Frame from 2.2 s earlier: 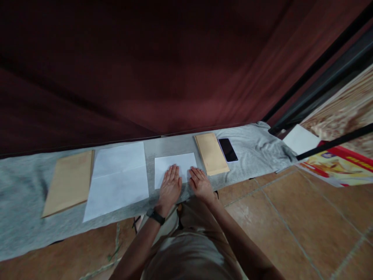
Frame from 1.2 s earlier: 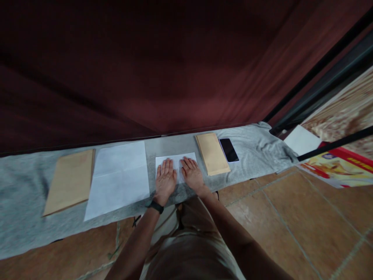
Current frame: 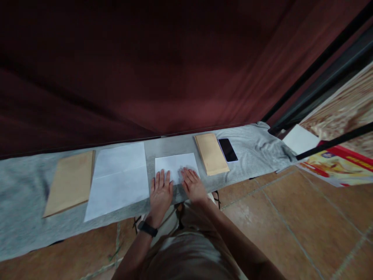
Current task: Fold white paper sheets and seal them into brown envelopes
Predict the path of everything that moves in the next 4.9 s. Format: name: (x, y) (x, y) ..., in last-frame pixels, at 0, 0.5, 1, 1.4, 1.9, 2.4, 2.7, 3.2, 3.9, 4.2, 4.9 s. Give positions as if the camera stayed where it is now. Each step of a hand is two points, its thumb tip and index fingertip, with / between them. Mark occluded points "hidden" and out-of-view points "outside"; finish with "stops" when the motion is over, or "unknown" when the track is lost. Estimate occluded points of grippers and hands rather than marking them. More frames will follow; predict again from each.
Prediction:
left hand: (171, 184)/(169, 173) (174, 196)/(175, 183) (184, 190)/(182, 178) (184, 181)/(181, 169) (185, 170)/(180, 160) (185, 174)/(181, 163) (185, 183)/(181, 170) (183, 195)/(182, 181) (179, 197)/(177, 183) (177, 198)/(172, 183) (174, 197)/(168, 183)
right hand: (183, 183)/(181, 173) (187, 192)/(183, 182) (191, 192)/(187, 181) (191, 192)/(187, 181) (191, 192)/(188, 181) (191, 192)/(187, 181) (190, 192)/(187, 181) (191, 191)/(187, 181) (187, 192)/(184, 181) (191, 191)/(188, 180) (194, 187)/(192, 176)

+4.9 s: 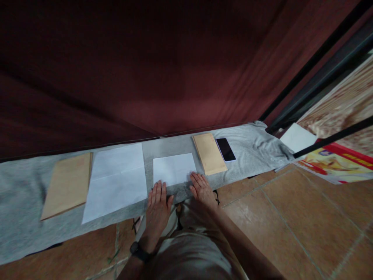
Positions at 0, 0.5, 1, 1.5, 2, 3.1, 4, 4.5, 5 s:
folded white paper sheet: (175, 170) (175, 171) (175, 171) (174, 171) (175, 170) (174, 170) (174, 170) (173, 170) (171, 161)
left hand: (172, 197)/(165, 183) (177, 192)/(174, 179) (176, 189)/(172, 177) (174, 183)/(171, 172) (175, 178)/(174, 167) (173, 169)/(173, 159) (170, 180)/(162, 169) (170, 183)/(161, 171) (166, 185)/(159, 172)
right hand: (192, 187)/(189, 176) (177, 186)/(175, 177) (183, 182)/(181, 173) (187, 178)/(186, 169) (177, 177)/(176, 170) (177, 166)/(176, 160) (189, 172)/(193, 162) (190, 170)/(193, 168) (190, 160)/(186, 160)

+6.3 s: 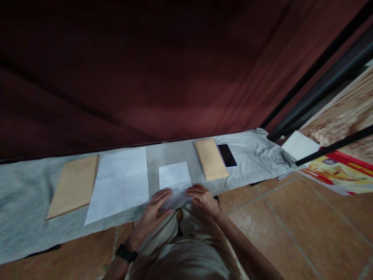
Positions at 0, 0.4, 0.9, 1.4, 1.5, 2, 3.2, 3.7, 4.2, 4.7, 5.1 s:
folded white paper sheet: (175, 185) (175, 180) (174, 177) stops
left hand: (171, 208)/(173, 195) (166, 196)/(167, 193) (164, 186)/(163, 190) (163, 181)/(161, 184) (163, 180)/(161, 183) (162, 175)/(159, 176) (162, 173)/(159, 176) (175, 180)/(173, 171) (175, 180)/(174, 169) (174, 178)/(168, 168) (170, 179)/(168, 168)
right hand: (192, 198)/(185, 196) (188, 188)/(187, 186) (187, 180)/(189, 174) (187, 176)/(189, 171) (187, 176)/(188, 170) (185, 170)/(188, 166) (178, 178)/(178, 169) (179, 178)/(178, 169) (179, 178)/(179, 169) (185, 176)/(186, 166) (173, 178)/(171, 170)

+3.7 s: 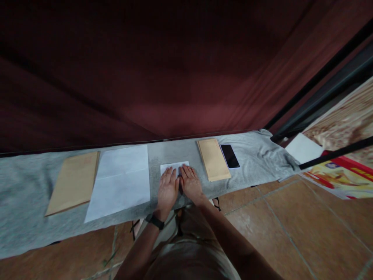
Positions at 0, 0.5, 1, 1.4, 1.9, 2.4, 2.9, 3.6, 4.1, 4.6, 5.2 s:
left hand: (176, 179)/(174, 170) (176, 179)/(175, 169) (176, 177)/(169, 167) (171, 179)/(169, 167) (173, 177)/(169, 167) (169, 177)/(163, 167) (186, 181)/(183, 170) (171, 180)/(166, 169) (171, 180)/(166, 169) (178, 179)/(175, 168) (179, 176)/(175, 165)
right hand: (180, 178)/(180, 169) (180, 178)/(180, 168) (186, 176)/(188, 166) (175, 178)/(173, 169) (178, 176)/(177, 167) (186, 175)/(186, 165) (187, 175)/(185, 165) (189, 175)/(188, 165) (183, 180)/(180, 172) stops

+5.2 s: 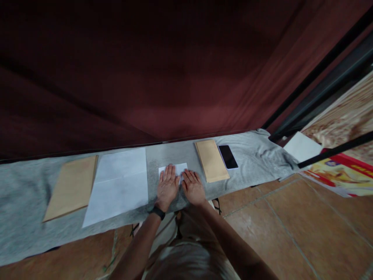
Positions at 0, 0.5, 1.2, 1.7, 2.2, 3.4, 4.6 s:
left hand: (177, 178)/(174, 167) (169, 178)/(163, 168) (169, 178)/(163, 169) (175, 173)/(175, 167) (168, 179)/(168, 177) (172, 193)/(169, 180) (184, 204)/(181, 187)
right hand: (183, 182)/(182, 173) (187, 179)/(187, 170) (187, 175)/(186, 173) (182, 175)/(179, 175) (180, 188)/(174, 183) (188, 184)/(186, 175) (181, 186)/(178, 177)

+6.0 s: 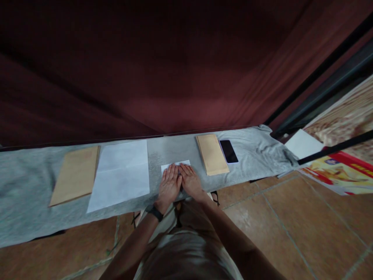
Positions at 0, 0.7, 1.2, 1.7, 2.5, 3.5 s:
left hand: (180, 178)/(178, 167) (174, 176)/(170, 165) (171, 178)/(167, 166) (171, 178)/(167, 167) (165, 184)/(161, 173) (169, 174)/(169, 170)
right hand: (182, 177)/(178, 168) (186, 173)/(187, 163) (191, 173)/(191, 163) (178, 183)/(178, 172) (189, 184)/(191, 171) (187, 177)/(184, 168)

